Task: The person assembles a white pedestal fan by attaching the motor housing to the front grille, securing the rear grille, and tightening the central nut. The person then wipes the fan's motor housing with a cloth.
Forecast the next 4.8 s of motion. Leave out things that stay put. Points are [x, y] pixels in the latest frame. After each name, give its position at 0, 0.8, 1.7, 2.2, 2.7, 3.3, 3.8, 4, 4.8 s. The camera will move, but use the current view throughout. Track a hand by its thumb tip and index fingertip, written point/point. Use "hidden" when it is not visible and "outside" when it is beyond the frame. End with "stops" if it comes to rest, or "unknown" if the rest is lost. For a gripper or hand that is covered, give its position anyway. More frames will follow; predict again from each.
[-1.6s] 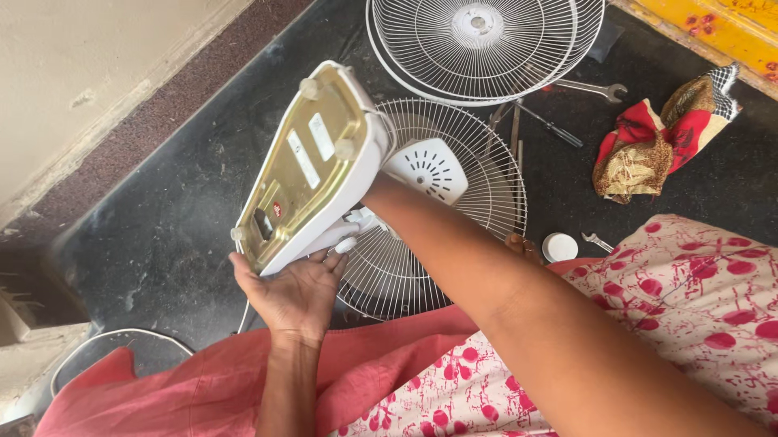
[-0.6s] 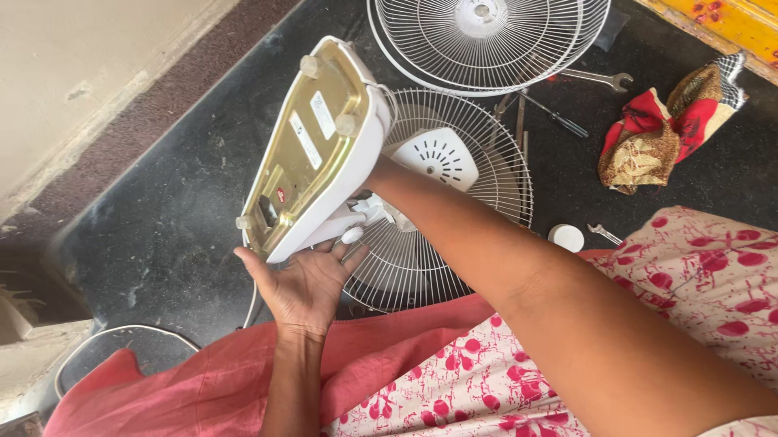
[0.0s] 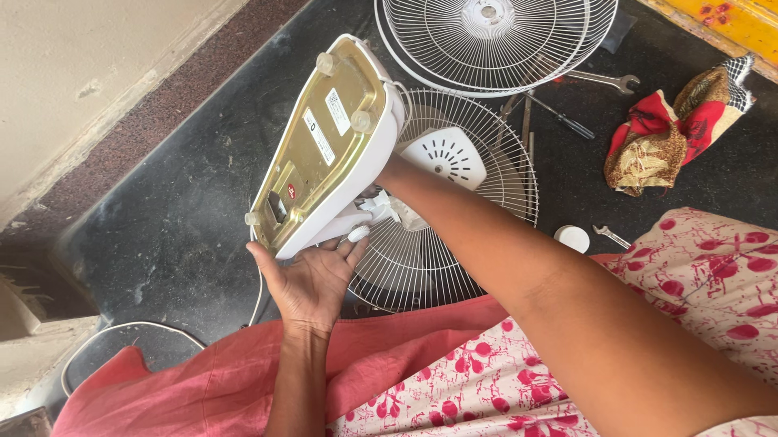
white fan with gold-bottomed base and attached grille: [355, 185] [354, 194] [344, 219] [348, 215] [347, 214] [346, 218] stops
left hand: [246, 248]/[311, 206] [363, 235]/[347, 214] [362, 226]/[353, 209] [366, 224]/[353, 207] [368, 226]/[355, 208] [372, 230]/[355, 209] [369, 232]/[356, 211] [373, 232]/[361, 213] [374, 229]/[353, 215]
right hand: [320, 177]/[317, 163] [323, 185]/[321, 174] [340, 199]/[345, 198] [344, 195]/[347, 194] [340, 200]/[321, 187] [331, 201]/[329, 198] [328, 202]/[319, 192] [327, 204]/[318, 193] [331, 208]/[315, 192]

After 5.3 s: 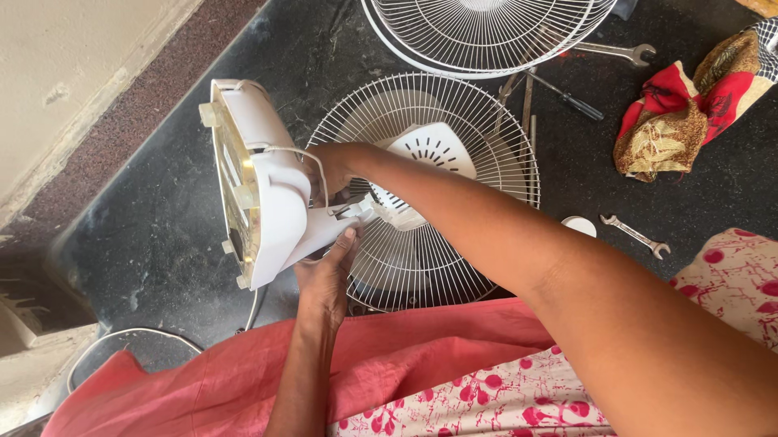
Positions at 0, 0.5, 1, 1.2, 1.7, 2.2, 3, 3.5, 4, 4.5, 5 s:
white fan with gold-bottomed base and attached grille: [322, 223] [323, 221] [322, 206] [325, 201] [338, 191] [360, 185] [340, 198] [335, 190] [330, 192] [336, 193] [332, 187]
left hand: [353, 234]/[329, 214] [348, 232]/[328, 214] [326, 229]/[320, 218] [328, 231]/[320, 220] [326, 238]/[318, 219] [330, 244]/[322, 223] [328, 255]/[315, 230] [327, 249]/[320, 227] [331, 248]/[322, 228] stops
right hand: [321, 208]/[319, 199] [315, 207]/[302, 196] [315, 185]/[316, 178] [315, 181]/[315, 172] [328, 155]/[332, 143] [322, 143]/[327, 131] [309, 173]/[314, 164] [308, 183]/[311, 174] [306, 181]/[308, 171] [307, 177]/[310, 168] [311, 185]/[312, 176]

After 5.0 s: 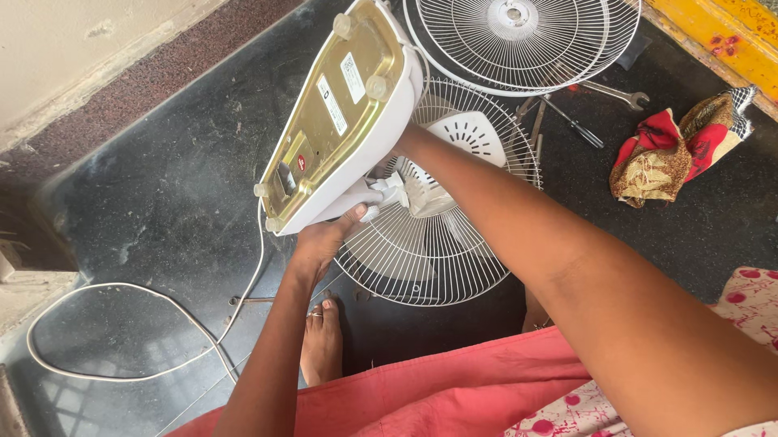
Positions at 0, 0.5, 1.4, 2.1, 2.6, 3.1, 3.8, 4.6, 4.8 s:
white fan with gold-bottomed base and attached grille: [367, 160] [370, 166] [375, 166] [377, 166] [376, 169] [378, 170] [364, 178] [398, 163] [397, 162]
left hand: [364, 210]/[352, 202] [364, 215]/[353, 202] [365, 216]/[355, 201] [370, 214]/[360, 202] [368, 217]/[356, 199] [369, 217]/[355, 200] [358, 210]/[357, 190] [386, 189]/[382, 166] [383, 191]/[381, 168]
right hand: [346, 156]/[345, 149] [346, 153]/[346, 145] [353, 148]/[352, 141] [351, 146]/[349, 137] [355, 146]/[353, 138] [355, 144]/[352, 136] [429, 96]/[433, 85] [555, 143]/[533, 153] [565, 161]/[543, 163]

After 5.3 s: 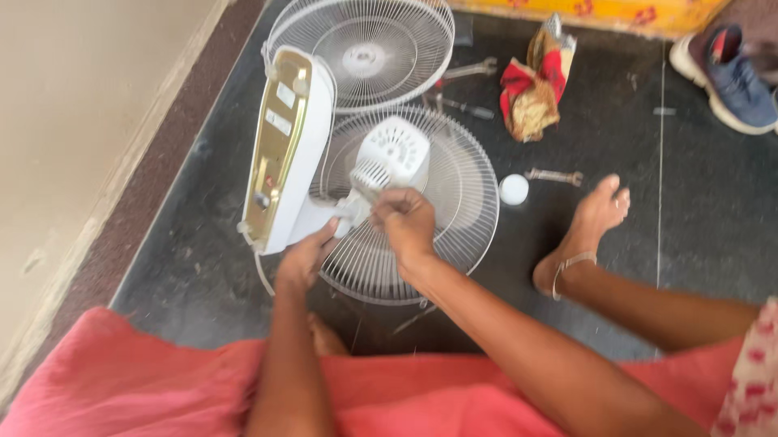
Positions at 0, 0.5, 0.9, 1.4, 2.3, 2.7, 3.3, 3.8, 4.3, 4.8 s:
white fan with gold-bottomed base and attached grille: [331, 194] [342, 190] [342, 183] [370, 166] [379, 189] [364, 186] [377, 181] [373, 190] [368, 176] [363, 176]
left hand: [336, 220]/[339, 215] [363, 245]/[349, 225] [354, 244]/[356, 229] [354, 219]/[365, 209] [372, 204]/[389, 200] [371, 184]/[385, 182] [385, 188]/[395, 187] [386, 190]/[394, 187] [346, 277]/[350, 267] [318, 205]/[320, 196]
right hand: [381, 204]/[382, 198] [393, 221]/[383, 220] [393, 226]/[383, 225] [421, 209]/[399, 212] [436, 180]/[435, 187] [393, 200]/[393, 195] [406, 193]/[396, 190] [406, 191]/[397, 189] [411, 176]/[396, 187] [408, 177]/[392, 185]

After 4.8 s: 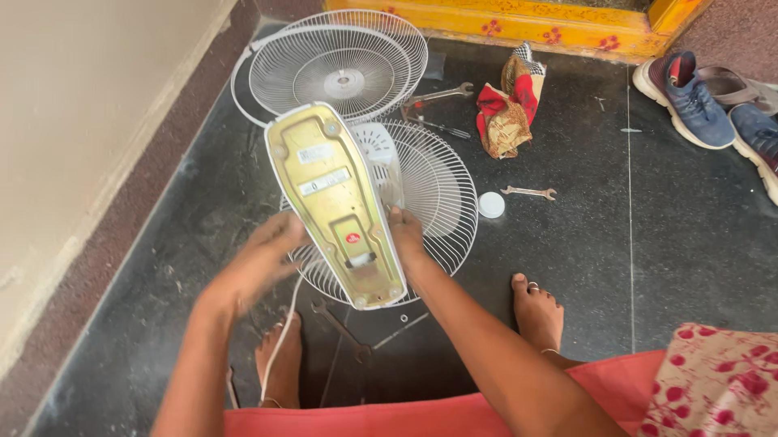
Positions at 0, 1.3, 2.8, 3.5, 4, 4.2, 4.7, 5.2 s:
white fan with gold-bottomed base and attached grille: [346, 206] [336, 165] [346, 181] [361, 175] [359, 176] [357, 175] [349, 181] [345, 184]
left hand: [304, 235]/[305, 227] [347, 168]/[362, 178] [334, 215]/[339, 214] [394, 228]/[391, 225] [396, 225]/[398, 226] [391, 223]/[394, 226] [396, 235]/[392, 230] [390, 233]/[388, 234]
right hand: [391, 206]/[375, 214] [348, 180]/[347, 173] [372, 229]/[376, 123] [383, 236]/[387, 127] [384, 237]/[386, 131] [383, 240]/[385, 133] [370, 239]/[377, 132] [371, 242]/[368, 139]

